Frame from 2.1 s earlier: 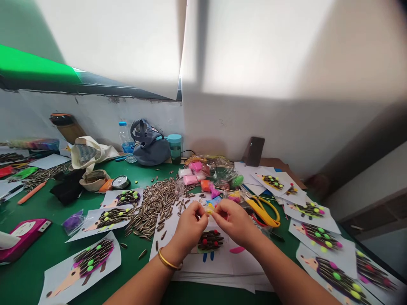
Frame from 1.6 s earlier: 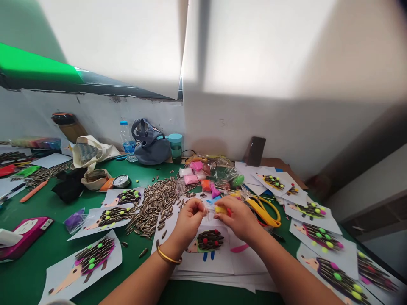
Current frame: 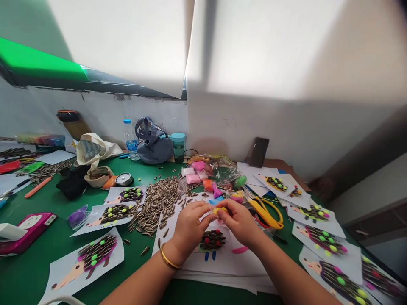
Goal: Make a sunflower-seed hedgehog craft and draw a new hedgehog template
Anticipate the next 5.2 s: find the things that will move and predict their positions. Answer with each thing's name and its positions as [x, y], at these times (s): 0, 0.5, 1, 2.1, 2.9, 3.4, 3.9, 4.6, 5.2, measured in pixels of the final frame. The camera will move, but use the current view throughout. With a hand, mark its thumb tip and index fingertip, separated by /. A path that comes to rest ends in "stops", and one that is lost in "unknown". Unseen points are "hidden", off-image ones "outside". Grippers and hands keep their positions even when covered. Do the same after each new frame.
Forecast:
bag of yellow clay: [216, 211] [217, 211] [213, 216] hidden [214, 217] [215, 214] [215, 216] [223, 205] [229, 195]
left hand: [215, 215]/[216, 213] [211, 212]/[214, 213] [214, 214]/[213, 220] [216, 217]/[211, 221] [215, 217]/[211, 221] [211, 211]/[212, 218] [213, 214]/[213, 217] [213, 214]/[211, 216] [206, 205]/[208, 202]
right hand: [219, 211]/[215, 212] [218, 216]/[213, 210] [216, 216]/[215, 221] [220, 218]/[216, 218] [215, 218]/[216, 220] [219, 215]/[220, 220] [218, 215]/[219, 221] [217, 215]/[218, 220] [234, 201]/[230, 196]

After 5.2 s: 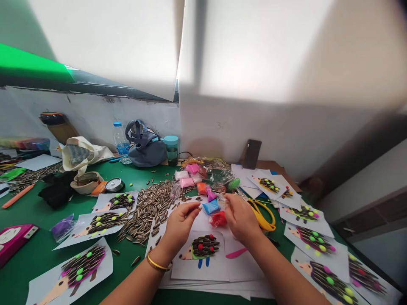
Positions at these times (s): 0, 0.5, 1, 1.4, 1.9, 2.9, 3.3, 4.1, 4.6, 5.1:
bag of yellow clay: [223, 199] [221, 207] stops
left hand: [199, 210]/[201, 207] [204, 215]/[204, 218] [209, 220]/[206, 225] [207, 218]/[206, 222] [209, 221]/[209, 226] [214, 228]/[210, 230] [214, 228]/[210, 233] [215, 229]/[214, 231] [218, 235]/[215, 237] [217, 235]/[215, 236]
right hand: [227, 206]/[223, 201] [230, 211]/[223, 197] [224, 226]/[217, 217] [224, 225]/[216, 217] [223, 228]/[216, 220] [222, 231]/[214, 222] [222, 232]/[214, 223] [221, 232]/[213, 223] [217, 234]/[212, 230] [218, 235]/[213, 230]

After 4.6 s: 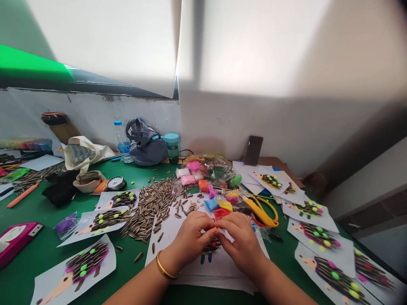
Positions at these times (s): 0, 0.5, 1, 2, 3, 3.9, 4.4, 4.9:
left hand: [220, 231]/[217, 233] [219, 231]/[217, 232] [220, 230]/[217, 232] [219, 228]/[218, 232] [218, 227]/[218, 231] [192, 217]/[187, 214] [195, 216]/[195, 216] [200, 226]/[203, 226]
right hand: [219, 230]/[214, 226] [220, 230]/[214, 226] [220, 230]/[215, 228] [218, 231]/[215, 229] [220, 228]/[217, 227] [223, 225]/[222, 225] [226, 223]/[224, 223] [223, 228]/[221, 229]

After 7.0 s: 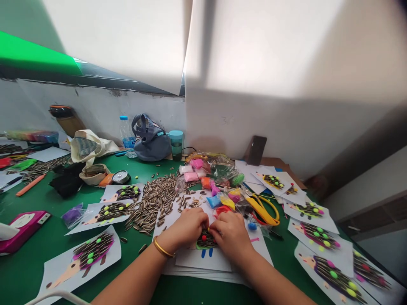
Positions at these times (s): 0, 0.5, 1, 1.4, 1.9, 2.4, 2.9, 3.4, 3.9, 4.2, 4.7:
seed hedgehog card with blue legs: [205, 241] [205, 241] [205, 241] [205, 241] [205, 241] [205, 240] [215, 232] [217, 224] [216, 222] [216, 224] [210, 235]
left hand: [201, 224]/[207, 229] [200, 224]/[206, 229] [198, 222]/[205, 226] [196, 219]/[199, 223] [195, 223]/[197, 225] [195, 221]/[197, 224] [205, 213]/[205, 213] [206, 208]/[203, 207] [204, 205]/[203, 206] [200, 199]/[200, 204] [202, 220]/[204, 220]
right hand: [212, 229]/[212, 231] [214, 229]/[212, 231] [218, 224]/[215, 225] [227, 222]/[225, 226] [225, 226]/[223, 229] [226, 225]/[223, 227] [232, 213]/[232, 218] [237, 214]/[233, 220] [233, 220]/[229, 223] [232, 222]/[228, 224] [227, 232]/[223, 232]

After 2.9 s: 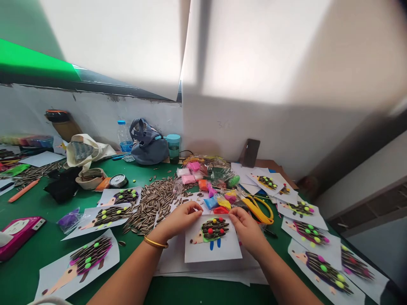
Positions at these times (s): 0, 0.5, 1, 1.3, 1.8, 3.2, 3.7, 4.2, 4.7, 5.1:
seed hedgehog card with blue legs: [212, 232] [214, 224] [213, 222] [213, 224] [207, 235] [299, 199] [305, 191] [293, 185] [283, 179] [276, 175]
left hand: [202, 214]/[203, 215] [203, 209]/[201, 209] [202, 206]/[201, 208] [198, 201]/[197, 206] [199, 221]/[202, 222] [201, 203]/[201, 208] [202, 203]/[201, 209] stops
right hand: [228, 214]/[228, 219] [233, 214]/[230, 220] [229, 219]/[225, 223] [228, 222]/[224, 225] [224, 232]/[220, 233] [315, 206]/[316, 207] [320, 203]/[324, 203] unknown

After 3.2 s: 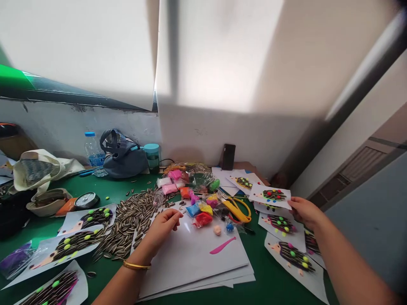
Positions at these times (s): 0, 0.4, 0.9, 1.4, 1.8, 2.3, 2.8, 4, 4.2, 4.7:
bag of yellow clay: [205, 208] [205, 208] [205, 208] [205, 208] [205, 208] [205, 208] [201, 209] [199, 225] stops
seed hedgehog card with blue legs: [271, 196] [275, 189] [265, 184] [257, 179] [251, 176] stops
left hand: [183, 213]/[183, 219] [183, 213]/[183, 219] [183, 214]/[183, 220] [184, 216]/[183, 221] [184, 216]/[183, 222] [186, 219]/[184, 226] [188, 221]/[190, 217] [189, 222]/[189, 223] [189, 224]/[191, 219] [192, 225]/[194, 221]

